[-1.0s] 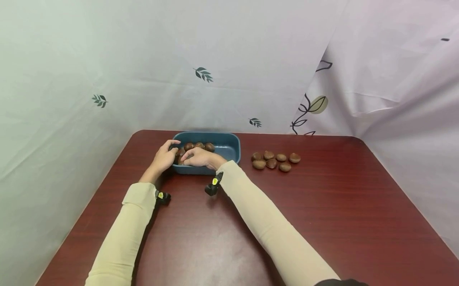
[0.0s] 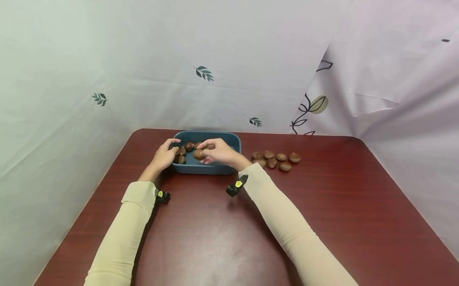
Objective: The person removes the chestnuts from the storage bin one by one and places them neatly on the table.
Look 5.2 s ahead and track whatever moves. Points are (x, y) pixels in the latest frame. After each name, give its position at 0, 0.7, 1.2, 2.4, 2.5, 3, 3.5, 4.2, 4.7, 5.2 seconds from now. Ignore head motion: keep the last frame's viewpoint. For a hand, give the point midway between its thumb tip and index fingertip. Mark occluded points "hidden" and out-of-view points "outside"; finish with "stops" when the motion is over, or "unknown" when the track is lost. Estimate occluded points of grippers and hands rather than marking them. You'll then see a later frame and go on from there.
brown chestnut: (199, 154) (218, 153) (242, 153) (289, 160) (291, 161) (296, 165) stops
right hand: (194, 151) (216, 150) (240, 150) (290, 158) (292, 159) (298, 163) (297, 166) (300, 165) (294, 155) (249, 151)

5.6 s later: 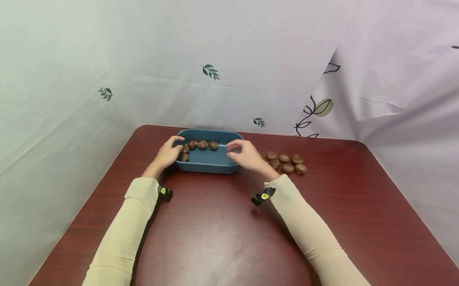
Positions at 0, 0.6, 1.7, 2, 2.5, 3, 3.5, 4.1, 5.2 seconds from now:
brown chestnut: (184, 157) (184, 157) (184, 157) (184, 157) (186, 156) (186, 157) (190, 156) (200, 153) (219, 153)
right hand: (223, 151) (197, 150) (182, 154) (178, 156) (178, 159) (178, 158) (183, 153) (195, 150) (215, 151)

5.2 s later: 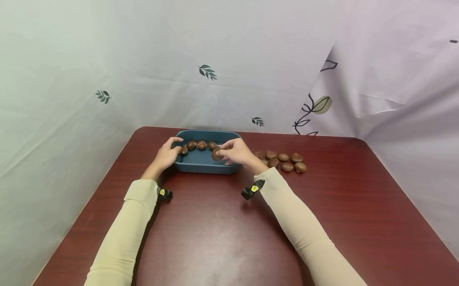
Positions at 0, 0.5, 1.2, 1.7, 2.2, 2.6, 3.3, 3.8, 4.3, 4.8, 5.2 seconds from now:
brown chestnut: (217, 154) (223, 156) (236, 156) (248, 162) (256, 168) (259, 173) (260, 175) stops
right hand: (213, 152) (222, 153) (235, 154) (247, 160) (255, 167) (258, 172) (260, 174) (261, 174) (262, 174) (264, 169) (252, 160)

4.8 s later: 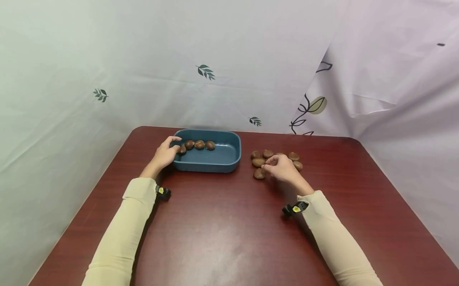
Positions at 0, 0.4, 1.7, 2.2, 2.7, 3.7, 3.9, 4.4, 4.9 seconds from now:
right hand: (262, 167) (250, 159) (207, 140) (203, 140) (204, 141) (205, 144) (205, 143) (205, 145) (203, 148)

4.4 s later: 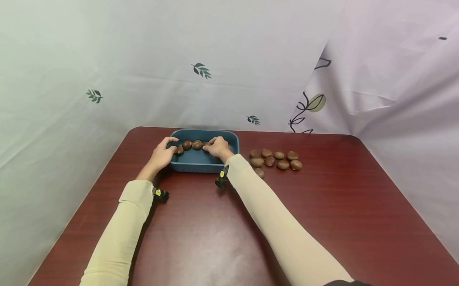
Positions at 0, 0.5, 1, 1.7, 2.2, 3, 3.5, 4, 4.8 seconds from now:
brown chestnut: (207, 145) (207, 146) (207, 146) (206, 145) (209, 143) (219, 145) (232, 149) (253, 155) (272, 167)
right hand: (202, 145) (200, 148) (201, 147) (199, 144) (203, 142) (215, 143) (229, 148) (251, 154) (271, 169)

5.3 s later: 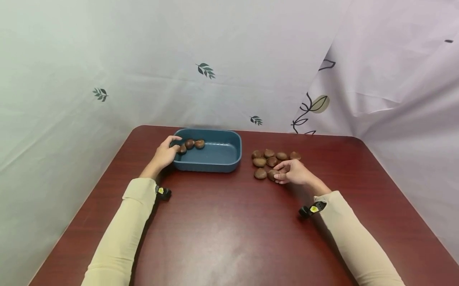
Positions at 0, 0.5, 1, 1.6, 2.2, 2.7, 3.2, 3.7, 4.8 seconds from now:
right hand: (272, 175) (272, 175) (275, 175) (265, 163) (229, 148) (207, 148) (198, 144) (194, 142) (193, 140)

